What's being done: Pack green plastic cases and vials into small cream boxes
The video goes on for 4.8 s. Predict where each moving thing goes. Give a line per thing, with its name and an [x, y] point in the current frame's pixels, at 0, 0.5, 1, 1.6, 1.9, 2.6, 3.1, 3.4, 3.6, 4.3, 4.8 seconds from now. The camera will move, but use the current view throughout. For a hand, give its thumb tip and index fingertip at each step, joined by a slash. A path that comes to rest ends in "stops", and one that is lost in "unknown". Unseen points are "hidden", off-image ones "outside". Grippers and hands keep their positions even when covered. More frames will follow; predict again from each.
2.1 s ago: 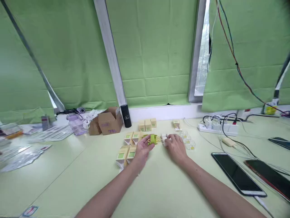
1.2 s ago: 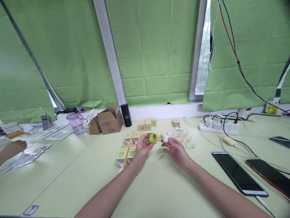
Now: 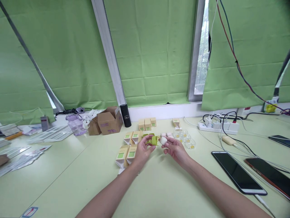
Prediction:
small white rounded case: [163, 140] [162, 142] [162, 143] [162, 143] [162, 143] [159, 142] [161, 145] stops
left hand: [157, 145]/[153, 136] [159, 148]/[155, 138] [159, 151]/[157, 140] [160, 150]/[156, 140] [159, 148]/[158, 138] [157, 145]/[156, 135] [160, 144]/[159, 137] stops
right hand: [164, 143]/[162, 139] [162, 144]/[162, 141] [161, 145]/[163, 144] [161, 145]/[161, 140] [162, 144]/[160, 139] [159, 148]/[161, 143] [162, 149]/[158, 141] [162, 149]/[158, 142] [163, 149]/[157, 142] [162, 148]/[156, 140] [163, 148]/[157, 139]

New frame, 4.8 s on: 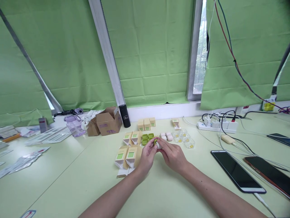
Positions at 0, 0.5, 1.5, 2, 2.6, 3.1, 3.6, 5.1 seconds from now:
green plastic case: [155, 142] [155, 145] [156, 142] [160, 142] [156, 137] [153, 135] stops
clear plastic cover with yellow sticker: [190, 144] [190, 144] [190, 144] [190, 144] hidden hidden [164, 151] [163, 141]
left hand: [158, 145]/[158, 137] [162, 146]/[160, 138] [153, 139]/[152, 134] [157, 145]/[162, 136] [157, 140]/[154, 135] [153, 137]/[151, 133] [154, 138]/[151, 135] [151, 136]/[152, 136]
right hand: [162, 149]/[156, 140] [162, 149]/[156, 141] [160, 145]/[162, 137] [165, 138]/[163, 140] [180, 138]/[182, 138] [179, 149]/[175, 149] [170, 146]/[165, 143] [166, 144]/[167, 137]

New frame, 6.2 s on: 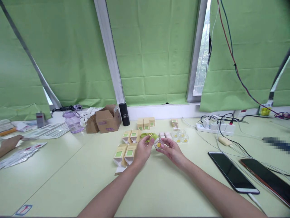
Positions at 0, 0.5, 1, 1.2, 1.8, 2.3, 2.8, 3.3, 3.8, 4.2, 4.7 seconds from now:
green plastic case: [154, 137] [155, 139] [156, 141] [156, 142] [157, 142] [158, 142] [160, 141] [162, 139] [162, 139] stops
left hand: [154, 138]/[153, 137] [156, 139]/[155, 137] [158, 140]/[157, 138] [158, 141]/[157, 138] [159, 142]/[158, 139] [158, 142]/[157, 137] [161, 146]/[158, 137] [159, 145]/[156, 137] [159, 145]/[156, 138] [159, 143]/[155, 136] [161, 146]/[156, 135]
right hand: [161, 145]/[160, 142] [160, 148]/[160, 139] [159, 149]/[159, 138] [159, 150]/[159, 137] [158, 149]/[160, 138] [159, 148]/[161, 137] [162, 144]/[162, 137] [167, 139]/[163, 135] [167, 139]/[164, 134] [165, 142]/[167, 133] [161, 145]/[166, 132]

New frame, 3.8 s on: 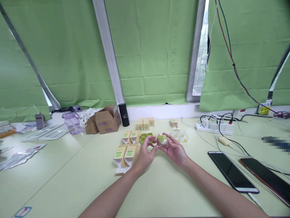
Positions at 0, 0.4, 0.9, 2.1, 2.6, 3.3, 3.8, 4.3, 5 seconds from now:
green plastic case: [162, 139] [161, 140] [160, 141] [159, 149] [159, 151] stops
clear plastic cover with yellow sticker: [163, 142] [162, 142] [160, 143] [159, 151] [159, 154] [160, 156] stops
small cream box with green label: [174, 124] [174, 124] [174, 124] [174, 124] [174, 124] [174, 124] [174, 122] [169, 114] [157, 134]
left hand: [159, 145]/[156, 139] [159, 143]/[155, 136] [160, 147]/[156, 135] [161, 155]/[160, 146] [161, 158]/[161, 151] [160, 152]/[160, 146] [159, 147]/[159, 144] [154, 142]/[155, 139] [154, 139]/[156, 133]
right hand: [167, 139]/[164, 134] [164, 143]/[166, 133] [161, 146]/[166, 133] [164, 147]/[162, 144] [165, 147]/[160, 143] [171, 128]/[172, 129] [171, 126]/[171, 128] [168, 125]/[167, 121] [162, 156]/[152, 147]

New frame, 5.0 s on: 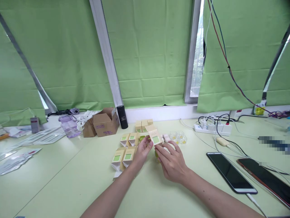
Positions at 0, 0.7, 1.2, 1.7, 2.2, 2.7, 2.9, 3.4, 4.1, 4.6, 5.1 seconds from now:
small cream box with green label: [155, 137] [157, 138] [160, 147] [159, 151] [160, 151] [154, 140] [153, 138] [155, 141] [158, 141] stops
left hand: [153, 141]/[154, 135] [157, 147]/[152, 135] [158, 151]/[155, 139] [161, 155]/[155, 143] [165, 161]/[156, 143] [154, 147]/[149, 136] [152, 144]/[150, 137] [153, 142]/[149, 138] [152, 142]/[150, 139] [158, 151]/[157, 141] [157, 149]/[157, 142]
right hand: [161, 159]/[151, 150] [164, 148]/[163, 136] [167, 150]/[165, 141] [170, 149]/[165, 144] [170, 148]/[171, 137] [168, 149]/[168, 138] [167, 150]/[167, 139] [166, 152]/[161, 142] [167, 147]/[162, 140] [166, 148]/[162, 139] [165, 150]/[162, 140]

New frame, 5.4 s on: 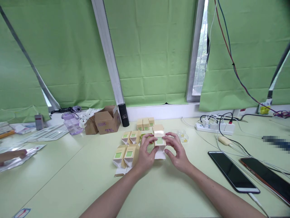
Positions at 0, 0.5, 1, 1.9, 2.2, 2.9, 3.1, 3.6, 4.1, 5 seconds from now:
left hand: [158, 146]/[157, 141] [157, 146]/[158, 141] [158, 146]/[158, 141] [166, 157]/[160, 136] [163, 154]/[159, 136] [159, 149]/[157, 138] [159, 149]/[156, 138] [158, 148]/[156, 139] stops

